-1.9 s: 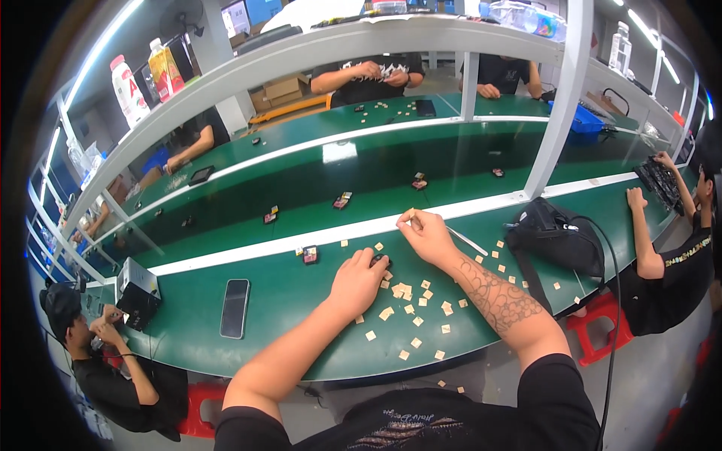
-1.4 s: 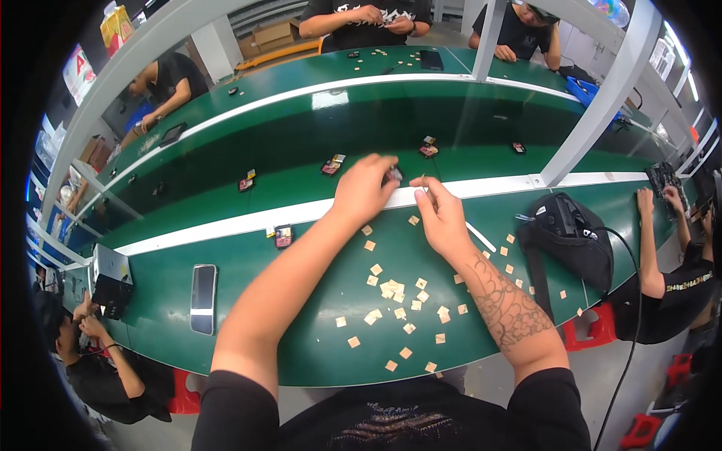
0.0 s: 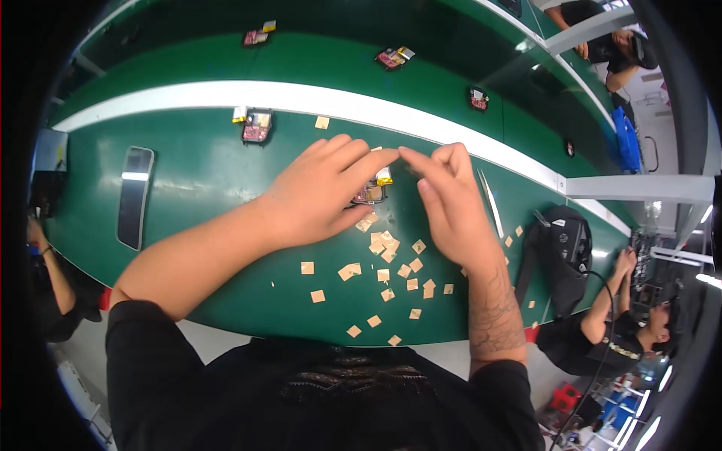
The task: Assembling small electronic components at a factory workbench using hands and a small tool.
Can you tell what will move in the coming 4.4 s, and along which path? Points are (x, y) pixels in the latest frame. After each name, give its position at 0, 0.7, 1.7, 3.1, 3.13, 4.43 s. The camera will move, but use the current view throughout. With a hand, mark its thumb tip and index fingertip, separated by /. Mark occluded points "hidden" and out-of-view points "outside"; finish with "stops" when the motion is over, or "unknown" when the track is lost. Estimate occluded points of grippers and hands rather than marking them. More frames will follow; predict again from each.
small black watch module: (369, 192) (385, 195) (380, 199) (379, 192) (382, 194) (375, 203)
metal tweezers: hidden (397, 200) (392, 200) (405, 178) (407, 179) (402, 199)
yellow square backing paper: (376, 194) hidden (380, 197) (385, 170) (389, 171) (383, 198)
left hand: (359, 211)/(393, 154) (369, 211)/(408, 163) (366, 209)/(416, 163) (362, 204)/(391, 160) (362, 206)/(389, 163) (360, 211)/(367, 194)
right hand: (426, 182)/(408, 158) (413, 215)/(410, 205) (415, 217)/(412, 208) (386, 189)/(392, 169) (386, 189)/(392, 169) (391, 205)/(386, 188)

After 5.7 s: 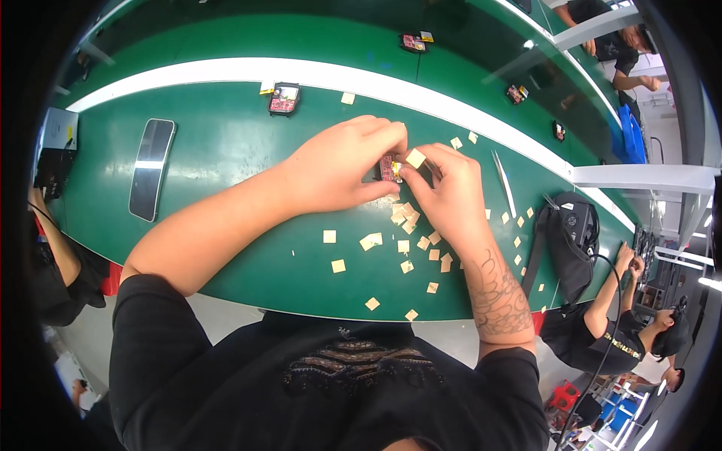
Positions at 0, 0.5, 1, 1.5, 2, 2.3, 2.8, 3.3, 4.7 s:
small black watch module: (390, 169) (394, 163) (437, 123) (475, 120) (511, 118) (531, 117) stops
small black watch module: (516, 95) (516, 95) (516, 95) (516, 95) (522, 93) (460, 97) (379, 153) (385, 162) (385, 169)
metal tweezers: (433, 170) hidden hidden hidden hidden hidden hidden (404, 167) (402, 170)
yellow square backing paper: (415, 158) (405, 154) (444, 114) (488, 120) (469, 117) (251, 162) (184, 260) (180, 251) (180, 259)
left hand: (389, 186)/(397, 152) (387, 175)/(393, 151) (410, 114)/(411, 101) (517, 101)/(519, 77) (511, 100)/(528, 83) (452, 111)/(485, 84) (367, 168)/(396, 125) (377, 178)/(404, 132) (372, 181)/(409, 138)
right hand: (407, 172)/(408, 159) (398, 173)/(399, 155) (436, 129)/(443, 122) (483, 125)/(475, 137) (497, 131)/(483, 121) (507, 134)/(487, 127) (446, 142)/(426, 135) (421, 179)/(406, 163) (409, 178)/(405, 164)

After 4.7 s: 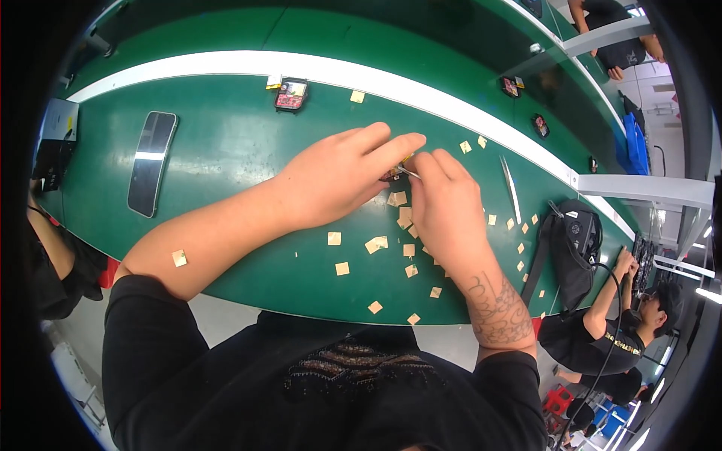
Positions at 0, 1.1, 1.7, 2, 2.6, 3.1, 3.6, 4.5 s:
metal tweezers: (410, 173) (436, 176) (434, 177) (435, 178) (437, 178) (443, 178) (415, 183) (423, 182)
left hand: (378, 183)/(420, 141) (372, 178)/(406, 133) (374, 186)/(395, 150) (374, 186)/(389, 164) (373, 188)/(386, 174) (375, 186)/(386, 172) (371, 189)/(384, 172) (372, 188)/(387, 163)
right hand: (417, 181)/(413, 167) (415, 178)/(413, 157) (413, 176)/(418, 168) (419, 177)/(416, 165) (415, 177)/(407, 162) (419, 178)/(412, 164) (408, 179)/(402, 162) (402, 181)/(401, 170)

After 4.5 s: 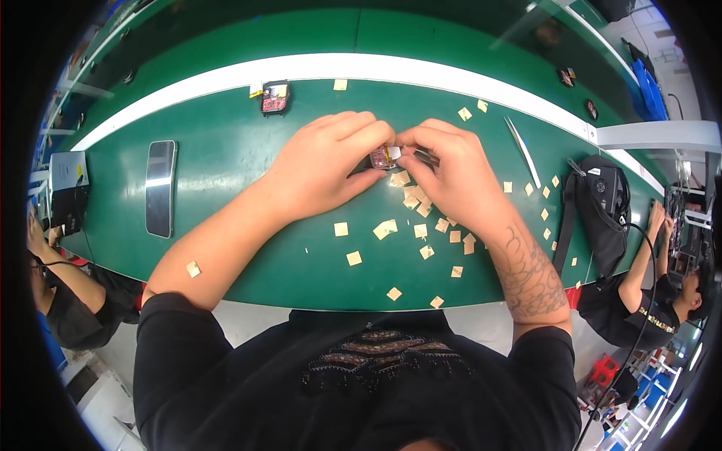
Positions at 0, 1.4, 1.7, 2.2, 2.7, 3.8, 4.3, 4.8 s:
small black watch module: (384, 157) (396, 139) (398, 132) (397, 131) (396, 134) hidden hidden (514, 58)
small black watch module: (565, 78) (565, 78) (565, 78) (565, 78) (565, 78) (565, 78) (589, 101) (384, 72)
yellow square backing paper: (193, 268) (199, 281) (206, 290) (210, 293) (211, 296) (480, 63) (513, 84) (189, 217)
left hand: (374, 172)/(381, 144) (386, 149)/(385, 129) (389, 142)/(386, 124) (390, 139)/(383, 123) (391, 143)/(383, 127) (574, 98)/(582, 80) (592, 104)/(598, 88) (414, 88)/(428, 43)
right hand: (402, 160)/(399, 149) (405, 137)/(402, 129) (404, 136)/(402, 132) (402, 130)/(396, 130) (397, 136)/(396, 134) (509, 121)/(518, 116) (494, 143)/(508, 112) (410, 170)/(430, 139)

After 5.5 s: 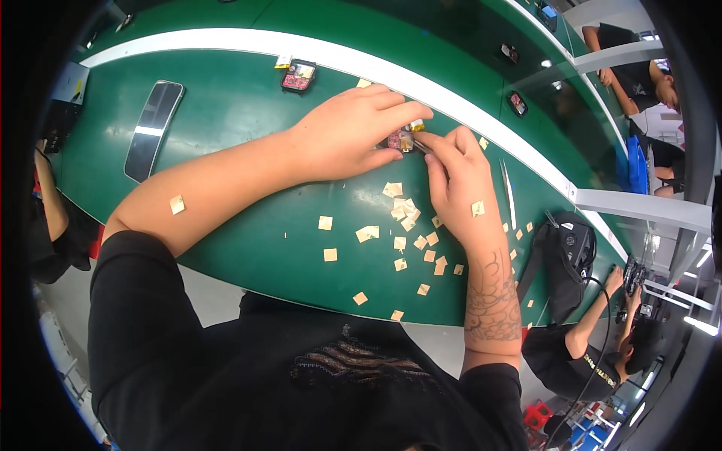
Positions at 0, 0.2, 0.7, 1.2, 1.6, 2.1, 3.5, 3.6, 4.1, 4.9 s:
small black watch module: (400, 139) (406, 145) (401, 141) (404, 152) (401, 146) (402, 148) stops
metal tweezers: (421, 147) (425, 153) (430, 148) (430, 161) (444, 152) (448, 152) hidden hidden hidden (444, 154)
left hand: (392, 152)/(427, 117) (394, 154)/(435, 122) (389, 156)/(432, 113) (392, 158)/(439, 124) (390, 159)/(434, 115) (385, 162)/(421, 119) (390, 166)/(400, 148) (390, 166)/(401, 145) (395, 170)/(406, 144) (388, 172)/(400, 158)
right hand: (429, 157)/(422, 142) (430, 160)/(427, 142) (432, 157)/(434, 138) (424, 158)/(431, 139) (431, 150)/(443, 139) (421, 149)/(420, 132) (418, 160)/(415, 142) (417, 163)/(416, 145) (419, 157)/(415, 143) (423, 156)/(423, 146)

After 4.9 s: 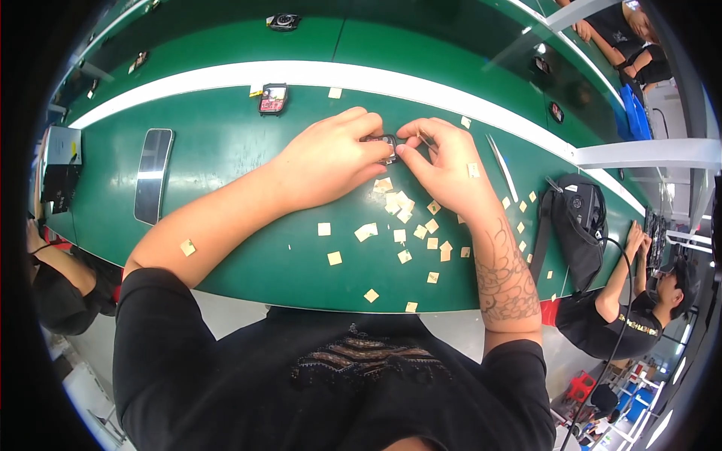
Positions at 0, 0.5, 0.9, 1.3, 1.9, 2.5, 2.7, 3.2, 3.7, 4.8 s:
small black watch module: (385, 148) (408, 127) (461, 77) (481, 67) (502, 78) (527, 93) stops
small black watch module: (541, 65) (541, 65) (541, 65) (541, 65) (549, 70) (424, 103) (386, 158) (393, 165) (395, 146) (385, 140)
yellow square backing paper: (188, 247) (189, 245) (216, 146) (327, 40) hidden hidden hidden hidden hidden hidden
left hand: (376, 171)/(384, 154) (392, 142)/(397, 127) (442, 79)/(433, 85) (481, 61)/(461, 58) (551, 79)/(558, 62) (428, 119)/(448, 104) (389, 175)/(407, 147) (376, 186)/(406, 136) (376, 160)/(403, 118) (373, 156)/(394, 104)
right hand: (406, 148)/(405, 138) (412, 131)/(414, 126) (482, 99)/(499, 89) (487, 100)/(506, 89) (517, 103)/(521, 101) (503, 102)/(503, 95) (495, 98)/(479, 94) (481, 99)/(462, 114) (434, 138)/(419, 121) (419, 149)/(424, 129)

